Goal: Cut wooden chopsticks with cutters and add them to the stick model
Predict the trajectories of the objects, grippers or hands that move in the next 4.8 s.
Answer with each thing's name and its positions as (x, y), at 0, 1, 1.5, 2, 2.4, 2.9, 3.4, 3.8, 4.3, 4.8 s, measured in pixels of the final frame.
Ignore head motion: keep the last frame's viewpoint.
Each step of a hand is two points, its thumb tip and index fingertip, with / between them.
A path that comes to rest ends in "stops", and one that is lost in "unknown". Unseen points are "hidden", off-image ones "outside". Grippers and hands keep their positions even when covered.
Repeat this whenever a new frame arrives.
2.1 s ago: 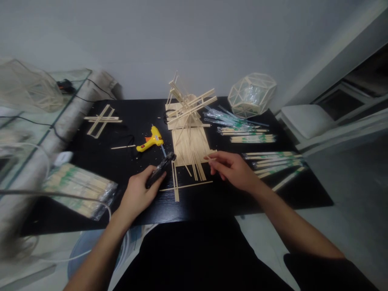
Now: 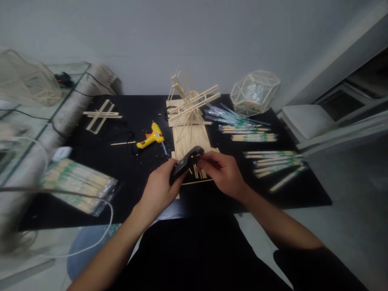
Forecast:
wooden chopstick: (201, 160) (201, 161) (203, 162) (201, 161) (202, 162) (202, 160) (201, 160) (202, 160) (200, 158) (232, 161)
left hand: (184, 171)/(181, 173) (178, 174)/(176, 176) (179, 173)/(176, 177) (179, 173)/(176, 177) (182, 173)/(180, 176) (179, 174)/(177, 176) (179, 173)/(177, 176) (178, 174)/(179, 175) (175, 173)/(176, 174) (171, 175)/(172, 173)
right hand: (197, 162)/(194, 163) (197, 160)/(200, 172) (197, 160)/(203, 176) (196, 164)/(197, 165) (198, 162)/(197, 168) (197, 160)/(196, 167) (197, 160)/(196, 166) (198, 159)/(200, 173) (198, 162)/(197, 168) (194, 168)/(190, 166)

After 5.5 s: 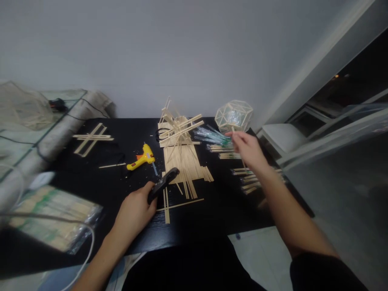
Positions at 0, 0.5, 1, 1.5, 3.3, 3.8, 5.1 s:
black cutters: (164, 184) (157, 182) (120, 170) (122, 157) hidden (151, 172) (155, 172)
wooden chopstick: (239, 150) (192, 180) (167, 181) (159, 181) (170, 180) stops
left hand: (153, 196)/(156, 196) (168, 190)/(172, 193) (148, 178)/(145, 180) (149, 168)/(141, 168) unknown
right hand: (228, 138)/(221, 140) (208, 164)/(208, 163) (191, 189)/(196, 188) (174, 182)/(175, 181) (170, 185)/(168, 186) (170, 186)/(170, 188) (171, 187)/(170, 190)

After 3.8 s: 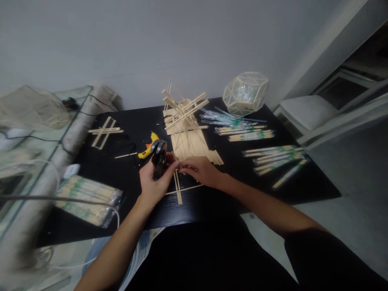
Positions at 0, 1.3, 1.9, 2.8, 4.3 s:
black cutters: (159, 158) (163, 158) (164, 169) (168, 169) (164, 169)
trimmed wooden chopstick: (180, 168) (179, 169) hidden hidden (180, 176)
left hand: (177, 163)/(173, 159) (176, 165)/(172, 158) (158, 181)/(154, 167) (149, 183)/(156, 177) (163, 177)/(163, 175)

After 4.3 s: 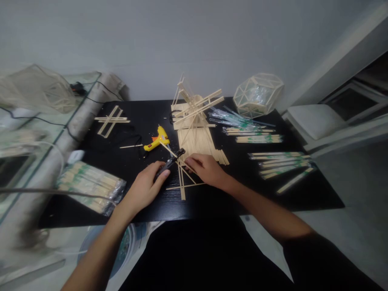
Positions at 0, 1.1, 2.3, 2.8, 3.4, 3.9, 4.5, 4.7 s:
black cutters: (170, 163) (187, 165) (189, 174) (188, 173) (166, 157) (159, 158) stops
wooden chopstick: (181, 163) (199, 167) (216, 188) (219, 189) (216, 163) stops
short chopstick offcut: hidden hidden hidden hidden (217, 134) (212, 136) (219, 144) (218, 143)
left hand: (169, 171)/(168, 169) (186, 171)/(179, 176) (191, 177)/(189, 181) (188, 176)/(180, 185) (164, 164)/(165, 179) (158, 166)/(162, 177) (155, 166)/(160, 177) (155, 166)/(161, 177)
right hand: (186, 160)/(186, 168) (196, 163)/(194, 173) (207, 183)/(193, 164) (208, 182)/(194, 160) (210, 157)/(208, 142) (206, 155)/(204, 144) (216, 156)/(212, 153) (216, 154)/(212, 152)

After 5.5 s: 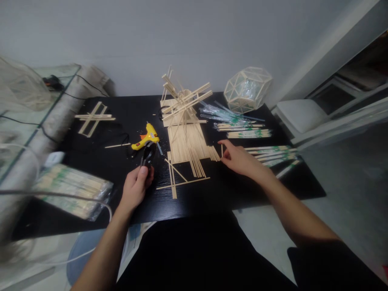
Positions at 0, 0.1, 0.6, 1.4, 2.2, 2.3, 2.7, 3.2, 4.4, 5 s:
short chopstick offcut: hidden hidden (216, 152) (217, 151) (231, 136) (229, 142) (222, 145) (218, 154) hidden hidden
right hand: (224, 158)/(217, 144) (223, 158)/(216, 143) (222, 159)/(215, 146) (216, 149)/(216, 150) (222, 142)/(226, 137) (223, 143)/(227, 139) (222, 147)/(223, 148) (220, 149)/(219, 150) (218, 153)/(216, 148) (219, 156)/(219, 155)

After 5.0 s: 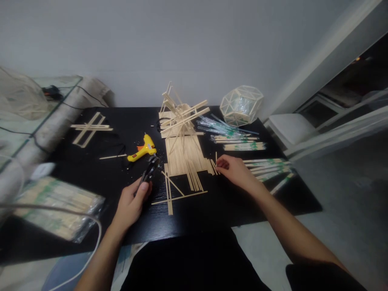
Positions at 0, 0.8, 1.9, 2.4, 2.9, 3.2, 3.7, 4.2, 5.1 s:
black cutters: (149, 171) (151, 170) (154, 172) (145, 173) (139, 175) (149, 170) (135, 167) (135, 167) (166, 174)
wooden chopstick: (179, 197) (179, 197) (179, 197) (178, 198) (181, 187) (179, 184) (180, 176) (189, 171) (200, 169)
left hand: (148, 182)/(150, 192) (148, 182)/(149, 193) (151, 183)/(151, 193) (150, 183)/(152, 184) (148, 180)/(151, 186) (162, 180)/(160, 184) (156, 176)/(154, 177) (157, 177)/(155, 179) (169, 183)/(168, 181)
right hand: (216, 168)/(217, 167) (218, 163)/(213, 160) (213, 173)/(208, 167) (185, 199)/(184, 199) (188, 188)/(188, 194) (192, 187)/(193, 191) (206, 179)/(205, 180) (205, 171)/(206, 167) (200, 171)/(195, 167)

